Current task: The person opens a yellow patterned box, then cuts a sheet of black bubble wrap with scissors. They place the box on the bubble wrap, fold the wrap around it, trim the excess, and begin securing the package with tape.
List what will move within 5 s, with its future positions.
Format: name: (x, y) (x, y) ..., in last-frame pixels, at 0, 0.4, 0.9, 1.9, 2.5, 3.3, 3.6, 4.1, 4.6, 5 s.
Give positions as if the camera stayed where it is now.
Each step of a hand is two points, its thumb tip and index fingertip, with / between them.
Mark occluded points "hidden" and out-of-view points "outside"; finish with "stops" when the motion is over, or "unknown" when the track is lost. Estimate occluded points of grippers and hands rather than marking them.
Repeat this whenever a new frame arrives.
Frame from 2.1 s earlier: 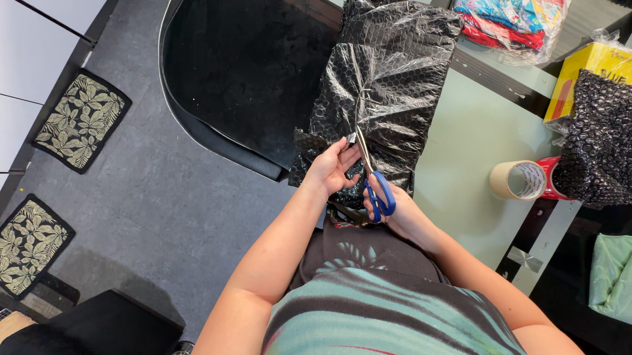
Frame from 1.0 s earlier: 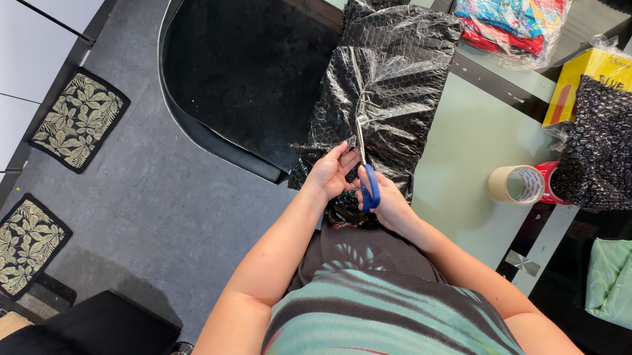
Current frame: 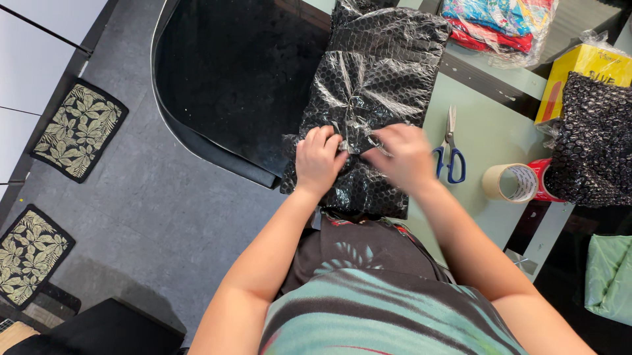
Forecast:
left hand: (343, 153)/(336, 142) (333, 138)/(326, 141) (331, 139)/(325, 142) (337, 188)/(338, 160) (359, 156)/(345, 122) (326, 202)/(302, 163) (284, 194)/(266, 178) (314, 181)/(297, 159) (305, 173)/(291, 159) (322, 152)/(303, 158)
right hand: (379, 154)/(387, 138) (353, 147)/(359, 147) (359, 144)/(360, 143) (348, 184)/(352, 150) (357, 186)/(360, 157) (352, 120)/(360, 90) (381, 111)/(382, 95) (374, 184)/(371, 168) (397, 184)/(412, 174) (410, 152)/(404, 157)

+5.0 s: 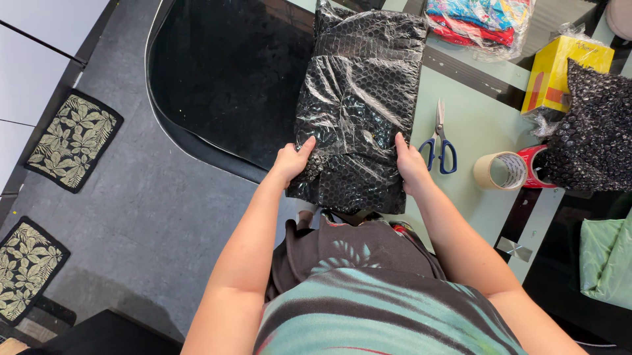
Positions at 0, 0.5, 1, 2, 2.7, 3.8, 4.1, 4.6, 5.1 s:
black bubble-wrapped package: (360, 109) (358, 113) (356, 116) (339, 106) (337, 99) (359, 111) stops
left hand: (314, 140)/(296, 149) (313, 142)/(284, 147) (310, 142)/(293, 141) (282, 115)/(268, 93) (291, 118)/(276, 75) (349, 86)/(341, 88) (360, 125)/(347, 76) (358, 117)/(347, 74) (359, 115)/(345, 74)
right hand: (399, 136)/(394, 144) (406, 142)/(379, 145) (395, 153)/(386, 155) (339, 130)/(334, 95) (378, 90)/(385, 46) (352, 102)/(385, 91) (385, 92)/(400, 51) (440, 81)/(440, 56) (454, 67)/(451, 67)

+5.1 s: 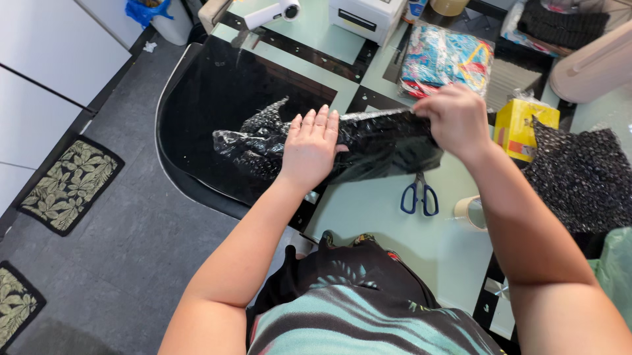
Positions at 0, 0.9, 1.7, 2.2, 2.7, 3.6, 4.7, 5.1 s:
black bubble-wrapped package: (344, 146) (342, 151) (362, 147) (361, 144) (354, 146) (341, 158) (339, 164) (343, 159)
roll of clear packing tape: (471, 211) (471, 211) (471, 211) (458, 197) (442, 180) (356, 111) (363, 130) (335, 107)
left hand: (346, 147)/(333, 112) (277, 163)/(255, 142) (358, 154)/(364, 112) (353, 147)/(357, 114) (359, 153)/(353, 118) (346, 141)/(337, 126) (340, 151)/(342, 134) (350, 154)/(335, 110)
right hand: (423, 110)/(420, 109) (403, 141)/(415, 130) (406, 141)/(420, 126) (449, 182)/(472, 163) (437, 208)/(441, 193) (375, 107)/(366, 103) (395, 137)/(364, 98) (352, 128)/(366, 97)

